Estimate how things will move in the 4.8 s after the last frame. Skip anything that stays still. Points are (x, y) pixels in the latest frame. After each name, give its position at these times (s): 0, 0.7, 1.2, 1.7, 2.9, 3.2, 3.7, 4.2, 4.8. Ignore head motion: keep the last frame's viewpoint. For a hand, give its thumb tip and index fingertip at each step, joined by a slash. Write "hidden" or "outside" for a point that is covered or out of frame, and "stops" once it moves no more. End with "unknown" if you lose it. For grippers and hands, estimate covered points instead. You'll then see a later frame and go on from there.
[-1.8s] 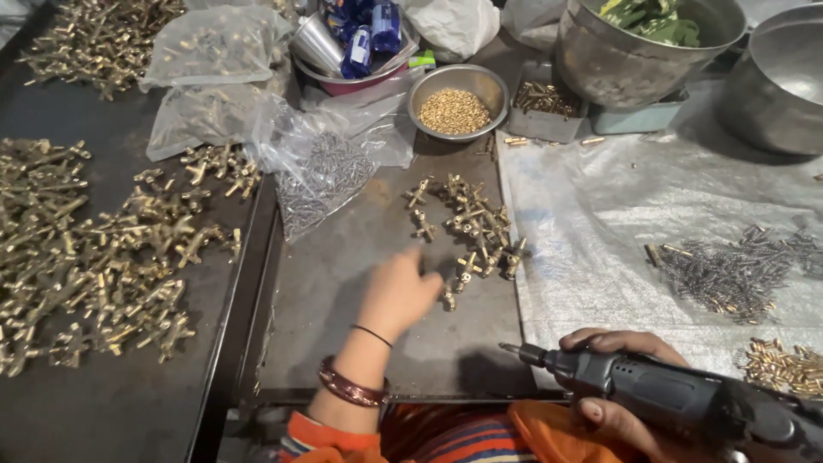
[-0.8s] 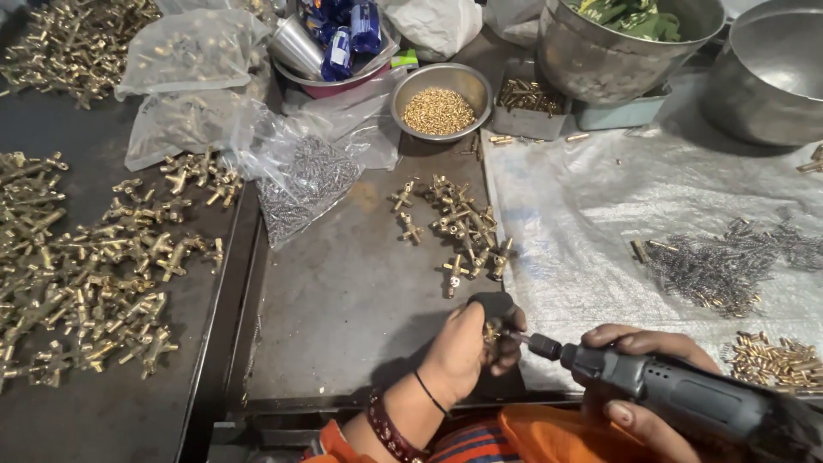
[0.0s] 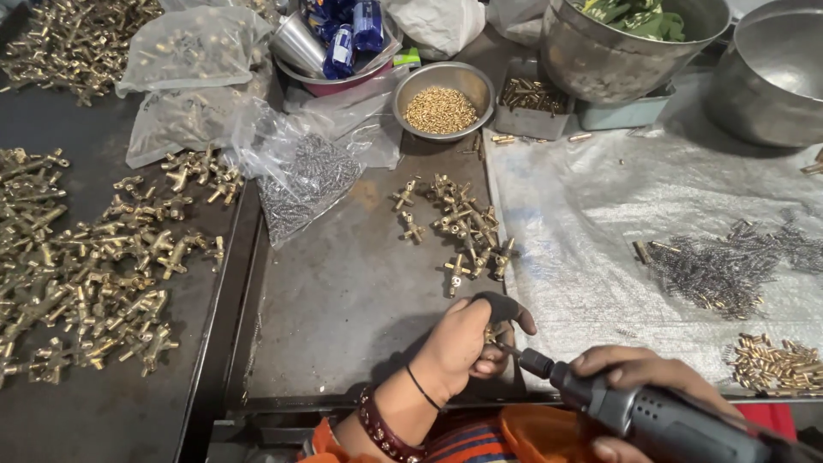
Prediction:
black electric screwdriver: (662, 422) (587, 425) (614, 431) (602, 426) (664, 409) (663, 405) (675, 371) (677, 377) (671, 373)
brass cross-shaped fitting: (492, 334) (498, 350) (245, 190) hidden hidden hidden hidden hidden hidden
brass cross-shaped fitting: (457, 273) (457, 273) (457, 273) (462, 269) (490, 327) (489, 334) hidden hidden (143, 173)
left hand: (506, 305)/(525, 331) (513, 325)/(533, 347) (250, 218)/(293, 190) (460, 294)/(456, 268) (496, 295)/(520, 320) (502, 299)/(528, 321) (483, 322)/(512, 306) (489, 320)/(516, 309) (277, 204)/(317, 176)
right hand: (594, 435)/(605, 378) (609, 461)/(599, 446) (622, 447)/(591, 414) (604, 438)/(579, 410) (609, 421)/(623, 366) (610, 427)/(624, 366) (643, 395)/(634, 330) (642, 403)/(633, 335) (631, 392)/(622, 332)

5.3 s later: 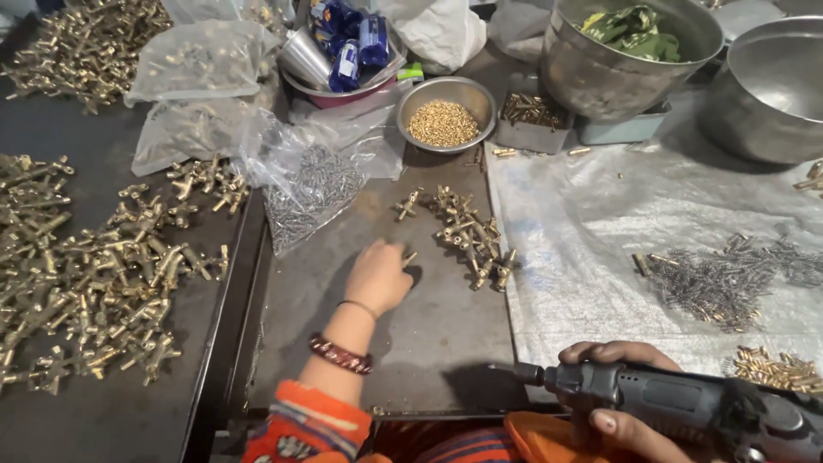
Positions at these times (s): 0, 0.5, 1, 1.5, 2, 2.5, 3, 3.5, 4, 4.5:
black electric screwdriver: (662, 396) (672, 399) (674, 415) (687, 403) (669, 379) (637, 362) (629, 359) (690, 348) (615, 320) (564, 288)
brass cross-shaped fitting: (408, 260) (475, 336) (489, 338) hidden hidden hidden hidden hidden hidden hidden
brass cross-shaped fitting: (408, 206) (408, 206) (408, 206) (408, 206) (408, 206) (405, 200) (383, 217) (486, 270) (460, 271) (426, 214)
left hand: (397, 270)/(397, 256) (478, 315)/(488, 329) (492, 302)/(512, 339) (490, 328)/(516, 324) (496, 306)/(506, 312) (400, 220)/(395, 213) (358, 230)/(368, 214) (460, 244)/(477, 241) (462, 246)/(481, 271) (434, 210)/(453, 220)
right hand: (600, 412)/(600, 358) (611, 412)/(618, 355) (615, 431)/(624, 369) (643, 424)/(642, 357) (619, 401)/(623, 342) (594, 382)/(601, 326) (653, 358)/(615, 334) (625, 373)/(650, 300) (567, 350)/(582, 281) (561, 295)/(552, 260)

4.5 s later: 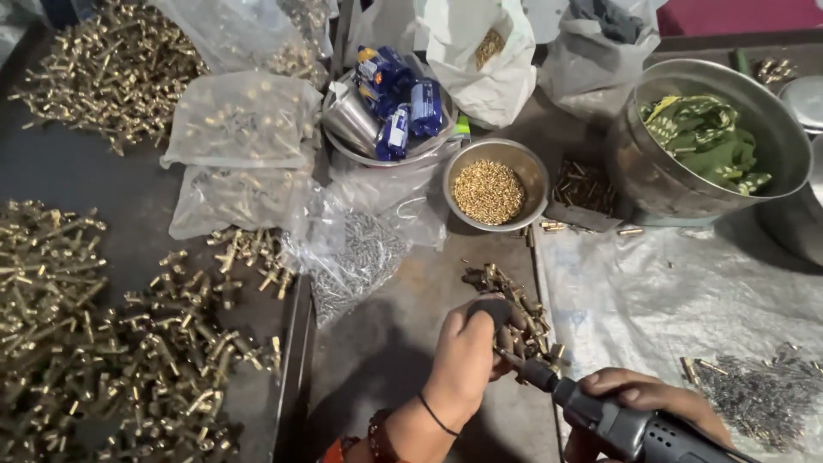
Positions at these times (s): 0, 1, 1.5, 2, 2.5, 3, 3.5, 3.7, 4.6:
black electric screwdriver: (643, 435) outside outside outside outside (738, 453) outside outside outside
brass cross-shaped fitting: hidden hidden hidden (430, 291) (480, 371) (508, 382) hidden hidden (499, 391)
left hand: (494, 310)/(517, 327) (288, 347)/(282, 357) (450, 290)/(469, 259) (423, 293)/(429, 278) (490, 337)/(513, 366) (512, 334)/(545, 369) (586, 393)/(624, 393) (595, 389)/(630, 406) (510, 347)/(536, 382)
right hand: (640, 442)/(629, 397) outside/(648, 428) outside outside outside/(628, 402) (685, 462)/(669, 391) outside/(738, 395) outside/(737, 403) outside/(663, 415)

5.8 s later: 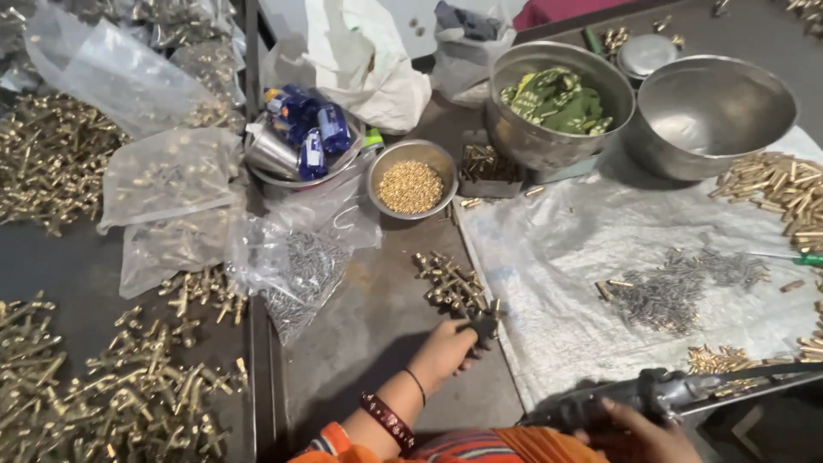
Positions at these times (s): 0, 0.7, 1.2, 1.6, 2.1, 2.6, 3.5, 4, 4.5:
black electric screwdriver: (611, 403) (622, 388) stops
brass cross-shaped fitting: (478, 345) (516, 368) (483, 357) (486, 339) (510, 348) (501, 344) (556, 379) (530, 381) (518, 381)
small brass sleeve: hidden (539, 357) (521, 292) (509, 250) stops
left hand: (483, 328)/(486, 346) (535, 335)/(545, 350) (487, 320)/(497, 335) (490, 304)/(503, 323) (532, 361)/(549, 342) (515, 362)/(536, 344) (558, 409)/(569, 409) (544, 360)/(555, 386) (535, 353)/(541, 385)
right hand: (613, 403)/(600, 412) (550, 363)/(550, 352) (538, 321)/(533, 313) (709, 327)/(706, 318) outside (802, 336)/outside (586, 380)/(582, 365) (715, 354)/(709, 345) (696, 363)/(692, 353)

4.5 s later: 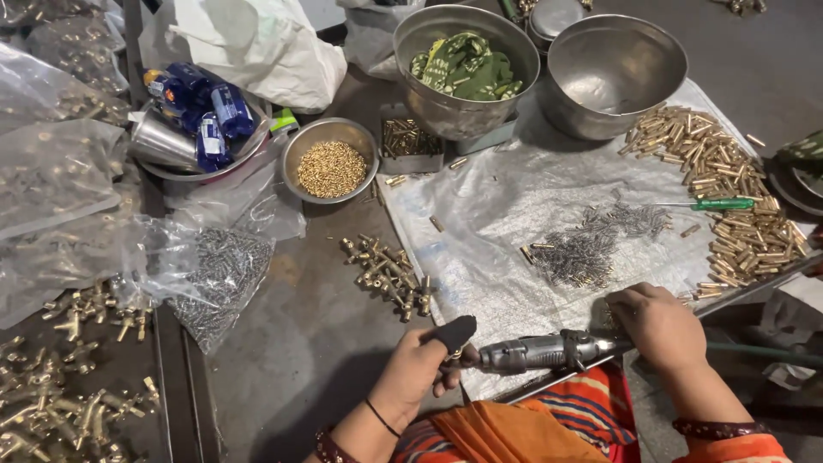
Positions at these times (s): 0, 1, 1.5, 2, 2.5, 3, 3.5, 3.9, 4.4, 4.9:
brass cross-shaped fitting: (453, 355) (437, 362) (437, 360) (442, 359) (447, 358) (452, 358) (473, 317) (467, 339) stops
brass cross-shaped fitting: hidden hidden hidden hidden hidden hidden (361, 247) (332, 270) (319, 326) (435, 355)
left hand: (462, 326)/(471, 357) (438, 320)/(456, 360) (438, 329)/(454, 347) (446, 331)/(456, 357) (449, 330)/(455, 352) (453, 323)/(467, 325) (348, 266)/(355, 232) (329, 296)/(331, 265) (298, 313)/(314, 307) (449, 371)/(469, 352)
right hand: (616, 309)/(612, 300) (574, 312)/(574, 297) (463, 369)/(460, 348) (460, 365)/(462, 347) (458, 359)/(462, 342) (465, 360)/(460, 327) (492, 332)/(495, 309) (633, 289)/(638, 283) (644, 308)/(642, 298) (611, 287)/(610, 280)

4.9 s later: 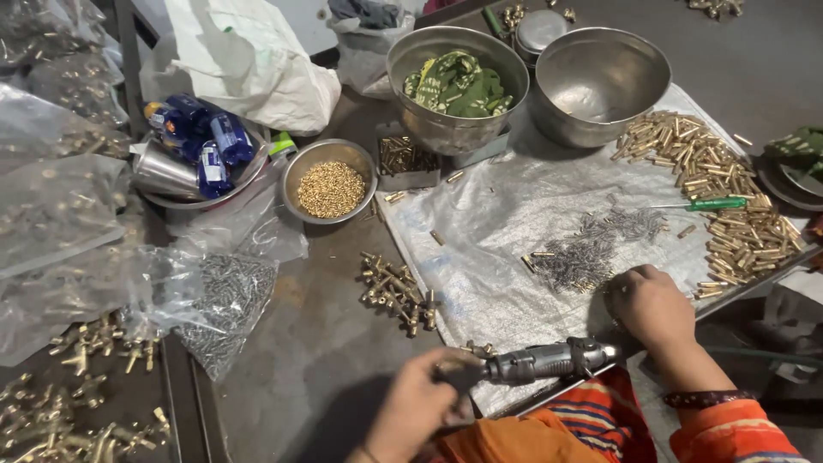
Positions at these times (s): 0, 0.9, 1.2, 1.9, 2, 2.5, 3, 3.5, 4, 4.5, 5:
brass cross-shaped fitting: (445, 370) (462, 375) (450, 371) (446, 364) (448, 366) (457, 362) (462, 370) (449, 390) (422, 388) (423, 372) (437, 399)
left hand: (460, 386)/(479, 366) (470, 401)/(483, 380) (458, 391)/(468, 371) (453, 387)/(466, 370) (452, 388)/(465, 369) (453, 393)/(468, 364) (470, 395)/(477, 391) (451, 376)/(467, 385) (428, 364)/(441, 384) (414, 348)/(434, 372) (428, 372)/(444, 386)
right hand: (615, 294)/(613, 287) (540, 268)/(545, 259) (532, 268)/(537, 262) (540, 268)/(534, 257) (531, 268)/(533, 257) (502, 314)/(493, 303) (479, 365)/(473, 356) (610, 302)/(608, 291) (622, 313)/(617, 302) (491, 339)/(485, 325) (446, 398)/(444, 383)

